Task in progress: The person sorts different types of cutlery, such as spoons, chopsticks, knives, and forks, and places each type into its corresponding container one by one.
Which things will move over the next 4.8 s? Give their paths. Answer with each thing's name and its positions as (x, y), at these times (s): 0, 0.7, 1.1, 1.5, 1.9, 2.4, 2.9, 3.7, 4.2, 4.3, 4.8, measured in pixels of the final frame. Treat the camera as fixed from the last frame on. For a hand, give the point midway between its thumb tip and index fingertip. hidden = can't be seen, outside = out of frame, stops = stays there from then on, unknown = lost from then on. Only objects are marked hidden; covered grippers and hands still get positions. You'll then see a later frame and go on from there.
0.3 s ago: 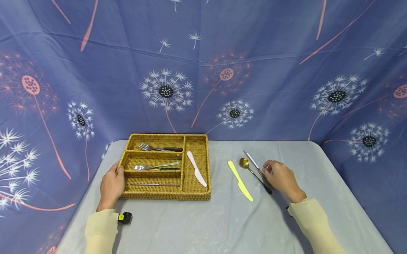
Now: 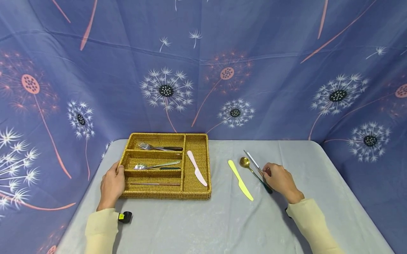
metal chopstick with white handle: (261, 171) (261, 172) (261, 172) (264, 174) (267, 175) (270, 178) (265, 177) (212, 173) (174, 178) (169, 179) (155, 179)
right hand: (268, 175) (269, 176) (268, 178) (272, 181) (275, 183) (278, 188) (276, 187) (225, 179) (189, 181) (183, 181) (165, 182)

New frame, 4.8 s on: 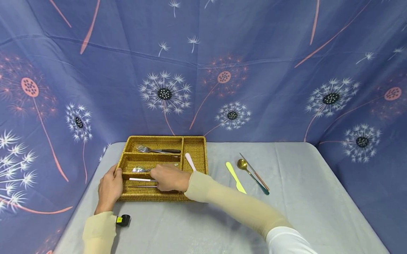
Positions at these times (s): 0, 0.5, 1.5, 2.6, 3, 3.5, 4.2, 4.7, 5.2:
right hand: (164, 184) (166, 183) (216, 186) (253, 191) (264, 181) (263, 176) (262, 177) (262, 178) (264, 180)

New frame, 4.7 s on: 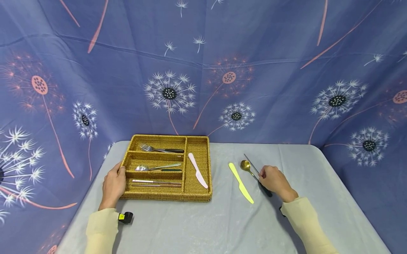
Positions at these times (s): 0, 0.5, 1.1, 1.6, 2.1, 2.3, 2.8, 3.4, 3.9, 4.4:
metal chopstick with pink handle: (258, 172) (260, 174) (261, 175) (254, 173) (231, 169) (221, 168) (202, 176) (172, 181) (157, 183) (151, 184)
right hand: (265, 180) (268, 181) (269, 183) (264, 180) (243, 176) (233, 176) (207, 179) (189, 184) (173, 189) (165, 189)

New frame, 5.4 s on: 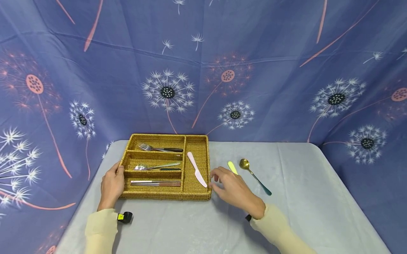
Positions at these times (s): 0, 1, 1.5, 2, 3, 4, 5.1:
gold spoon with green handle: (256, 177) (256, 177) (255, 176) (256, 177) (256, 178) (262, 183) (229, 163)
right hand: (213, 184) (261, 186) (261, 179) (262, 181) (262, 182) (269, 191) (235, 168)

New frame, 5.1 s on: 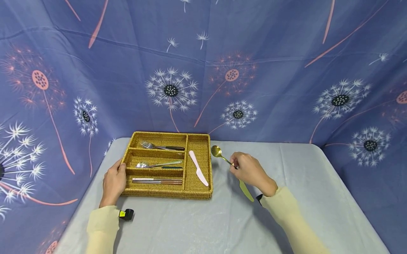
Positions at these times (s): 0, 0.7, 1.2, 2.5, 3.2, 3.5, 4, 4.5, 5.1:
gold spoon with green handle: (231, 163) (189, 155) (173, 159) (158, 163) stops
right hand: (237, 167) (198, 157) (181, 157) (165, 160) (175, 161) (201, 164) (233, 178) (248, 182) (246, 185)

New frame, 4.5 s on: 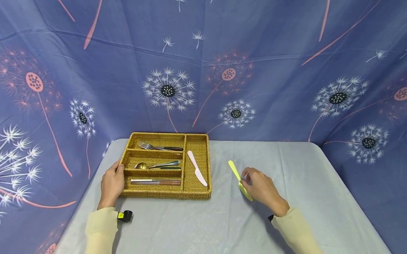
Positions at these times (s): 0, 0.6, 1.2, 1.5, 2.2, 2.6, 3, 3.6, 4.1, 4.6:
yellow plastic knife: (240, 180) (240, 181) (239, 181) (239, 181) (238, 183) (238, 184) (232, 181) (212, 170) (199, 162) (197, 158)
right hand: (246, 181) (244, 184) (246, 188) (246, 188) (245, 188) (244, 188) (237, 184) (217, 173) (208, 166) (200, 164)

